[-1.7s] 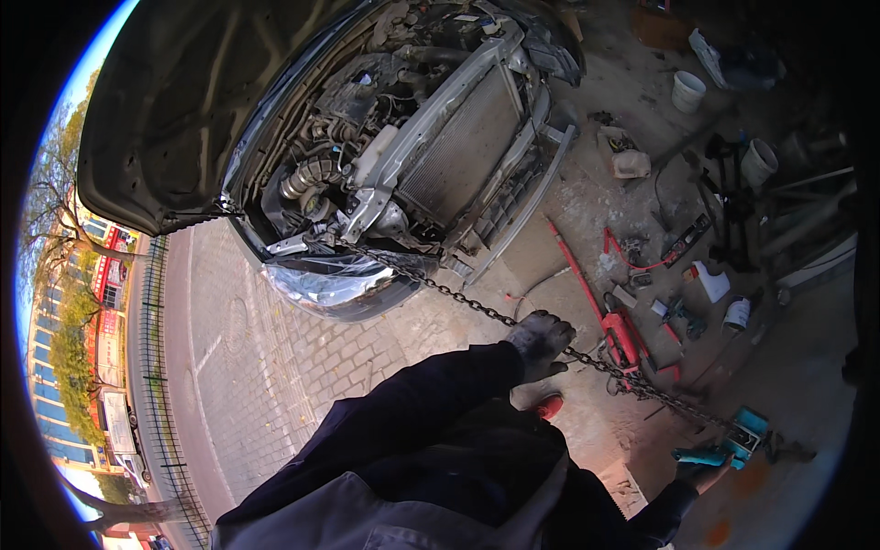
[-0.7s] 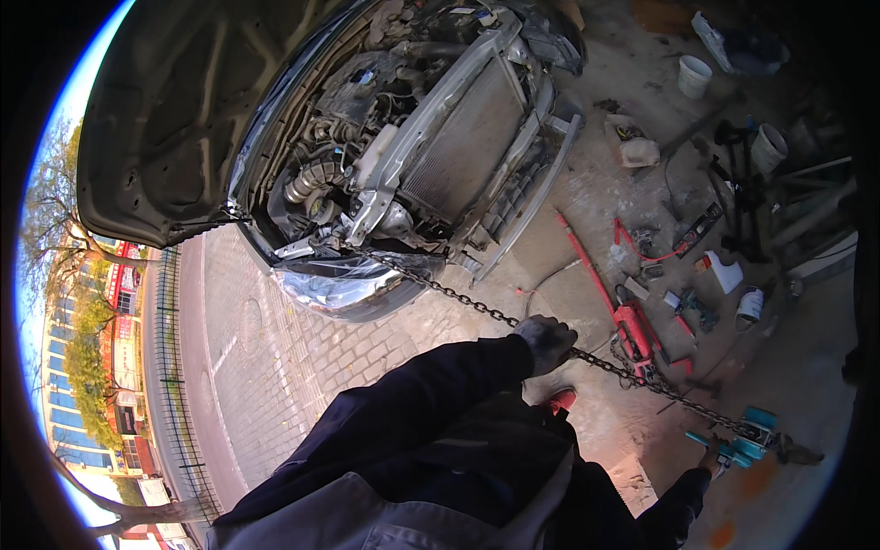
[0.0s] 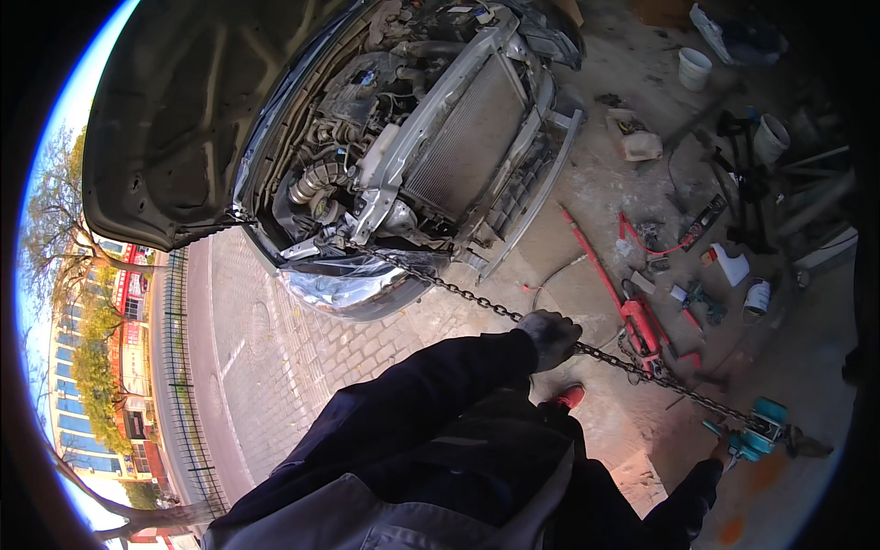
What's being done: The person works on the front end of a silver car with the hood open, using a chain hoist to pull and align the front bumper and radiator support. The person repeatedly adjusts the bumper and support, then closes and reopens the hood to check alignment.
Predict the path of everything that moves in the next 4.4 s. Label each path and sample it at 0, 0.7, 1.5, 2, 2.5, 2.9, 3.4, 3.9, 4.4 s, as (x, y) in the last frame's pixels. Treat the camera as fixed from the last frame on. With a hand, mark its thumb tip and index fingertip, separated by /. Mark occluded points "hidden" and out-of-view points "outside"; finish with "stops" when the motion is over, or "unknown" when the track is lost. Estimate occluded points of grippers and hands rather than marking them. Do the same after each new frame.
right hand: (727, 425)/(732, 426) (730, 421)/(730, 414) (727, 425)/(728, 421) (726, 432)/(719, 428) (736, 427)/(740, 428) (716, 431)/(710, 429) (724, 426)/(733, 422) (716, 430)/(710, 426) (725, 417)/(725, 416)

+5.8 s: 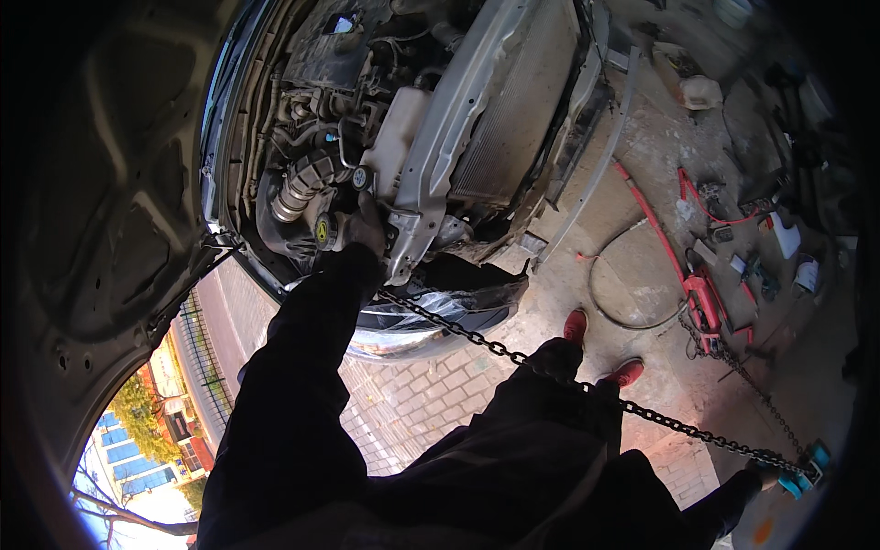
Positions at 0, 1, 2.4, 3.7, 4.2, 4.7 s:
left hand: (365, 192)/(377, 206) (362, 199)/(373, 209) (354, 194)/(360, 211) (355, 195)/(358, 216) (364, 206)/(362, 203) (350, 192)/(354, 210)
right hand: (779, 456)/(778, 449) (764, 461)/(763, 467) (780, 415)/(776, 407) (784, 400)/(780, 395) (778, 483)/(768, 493) (763, 411)/(769, 410)

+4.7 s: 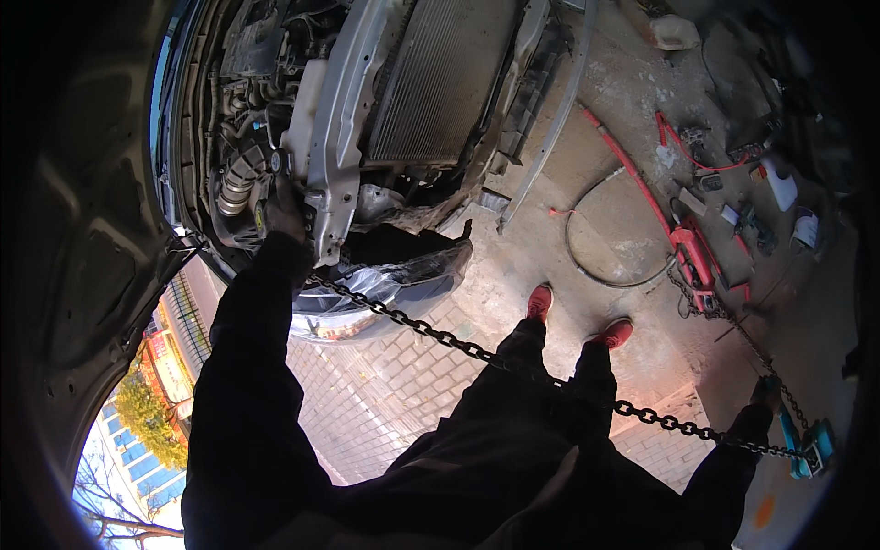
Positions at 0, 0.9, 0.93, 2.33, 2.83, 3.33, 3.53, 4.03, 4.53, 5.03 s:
teal lever chain hoist: (808, 450) (806, 465) (804, 464) (799, 450) (794, 455) (795, 469) (792, 447) (793, 453) (789, 462) (794, 451)
right hand: (764, 378)/(770, 377) (771, 456)/(767, 457) (770, 447)/(767, 447) (780, 386)/(777, 377) (785, 400)/(786, 392) (776, 428)/(764, 436) (781, 391)/(777, 386) (787, 403)/(786, 396) (781, 421)/(767, 431) (795, 398)/(794, 388)

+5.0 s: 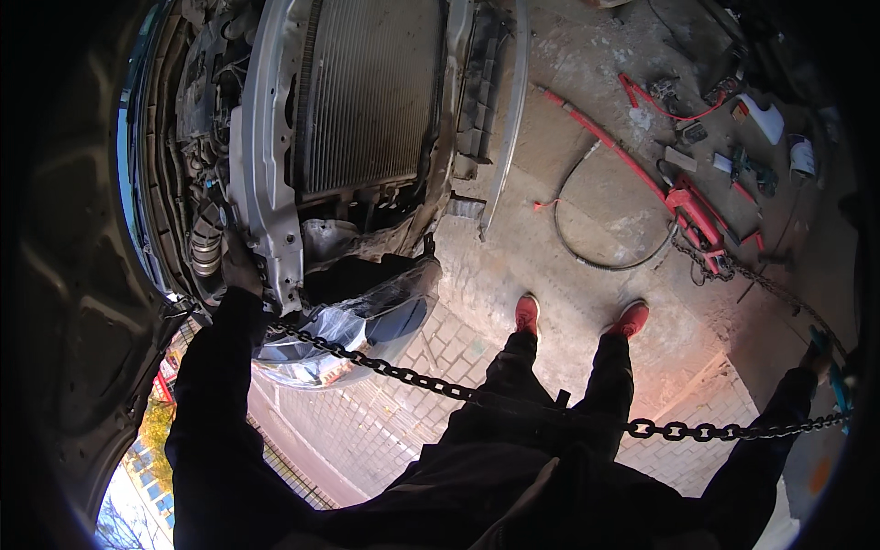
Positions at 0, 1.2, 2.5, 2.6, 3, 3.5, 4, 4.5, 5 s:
teal lever chain hoist: (840, 399) (838, 393) (829, 382) (835, 402) (836, 409) (839, 414) hidden hidden hidden
left hand: (226, 231)/(246, 232) (226, 234)/(249, 238) (244, 234)/(253, 232) (255, 240)/(250, 226) (253, 234)/(259, 231) (232, 233)/(242, 233) (257, 238)/(257, 231) (251, 218)/(265, 216) (255, 295)/(236, 276)
right hand: (832, 342)/(828, 331) (829, 340)/(832, 333) (832, 355)/(829, 344) (830, 370)/(827, 363) (829, 367)/(826, 351) (838, 325)/(833, 317) (836, 381)/(832, 375) (813, 328)/(803, 329) (621, 296)/(616, 302)

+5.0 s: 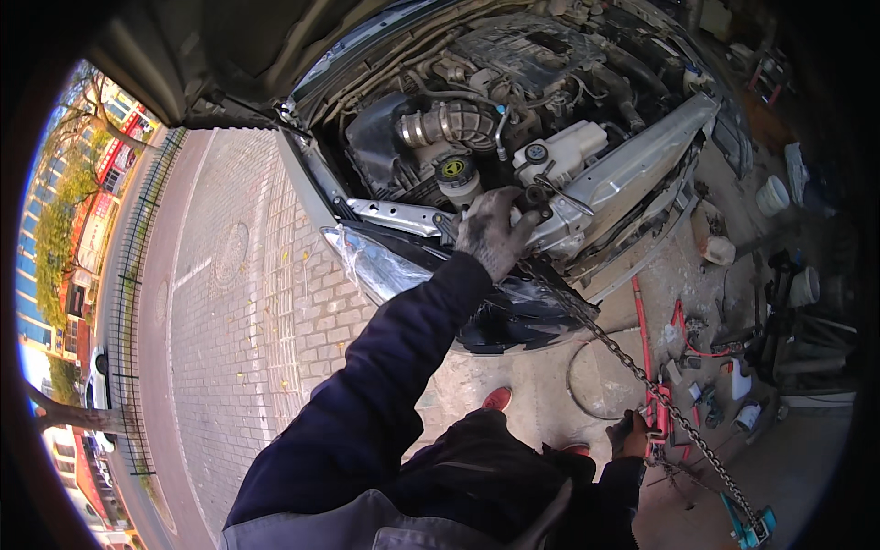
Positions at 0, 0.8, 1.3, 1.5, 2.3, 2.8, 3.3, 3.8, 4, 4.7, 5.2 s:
silver car hood: (227, 48) (227, 48) (227, 48) (227, 48) (227, 48) (227, 48) (227, 48) outside outside (571, 32) (524, 70)
plastic-wrapped headlight: (461, 296) (463, 290) (459, 293) (453, 295) (444, 294) (449, 292) (388, 299) stops
left hand: (527, 221)/(512, 191) (365, 219)/(331, 214) (352, 201)/(326, 192) (348, 195)/(328, 185) (341, 189)/(336, 181) (334, 191)/(323, 182) unknown
right hand: (635, 411)/(628, 414) (632, 306)/(623, 309) (623, 307)/(609, 300) (623, 312)/(607, 304) (611, 309)/(600, 302) (608, 328)/(590, 324) (624, 398)/(623, 369) (811, 393)/(809, 355) (755, 322)/(745, 297) unknown

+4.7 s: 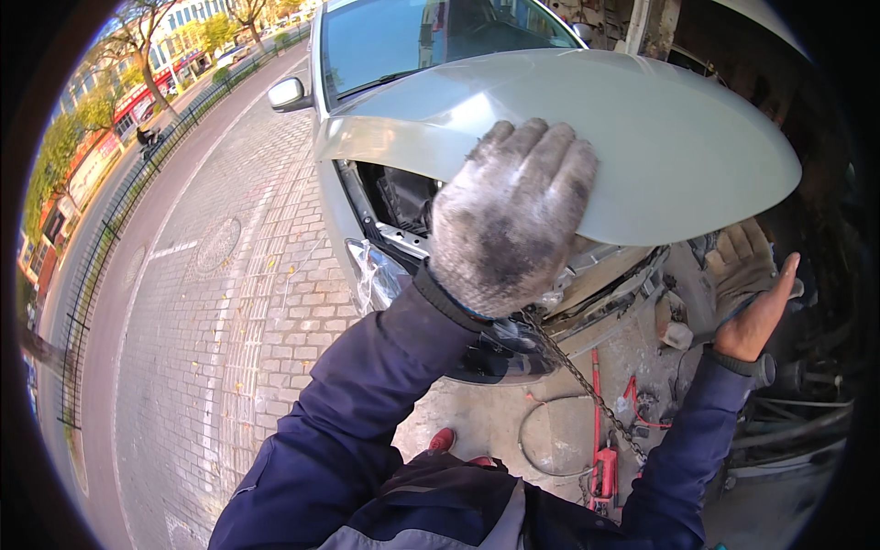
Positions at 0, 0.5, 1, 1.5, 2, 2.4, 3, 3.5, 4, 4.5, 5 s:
silver car hood: (591, 137) (550, 157) (540, 191) (530, 197) (527, 202) (525, 203) (532, 209) (523, 211) stops
left hand: (577, 215)/(587, 142) (580, 257)/(586, 186) (559, 323)/(573, 258) (553, 352)/(555, 298) (547, 362)/(544, 312) (543, 367)/(535, 321) (520, 366)/(525, 328) (515, 370)/(517, 336) (517, 370)/(516, 337) (518, 371)/(515, 339) (554, 355)/(551, 310)
right hand: (789, 255)/(751, 222) (758, 204)/(742, 190) (729, 262)/(716, 244) (690, 295)/(678, 280) (667, 308)/(656, 296) (652, 314)/(642, 303) (645, 311)/(636, 303) (622, 320)/(615, 320) (622, 320)/(611, 326) (620, 322)/(608, 330) (616, 325)/(598, 345)

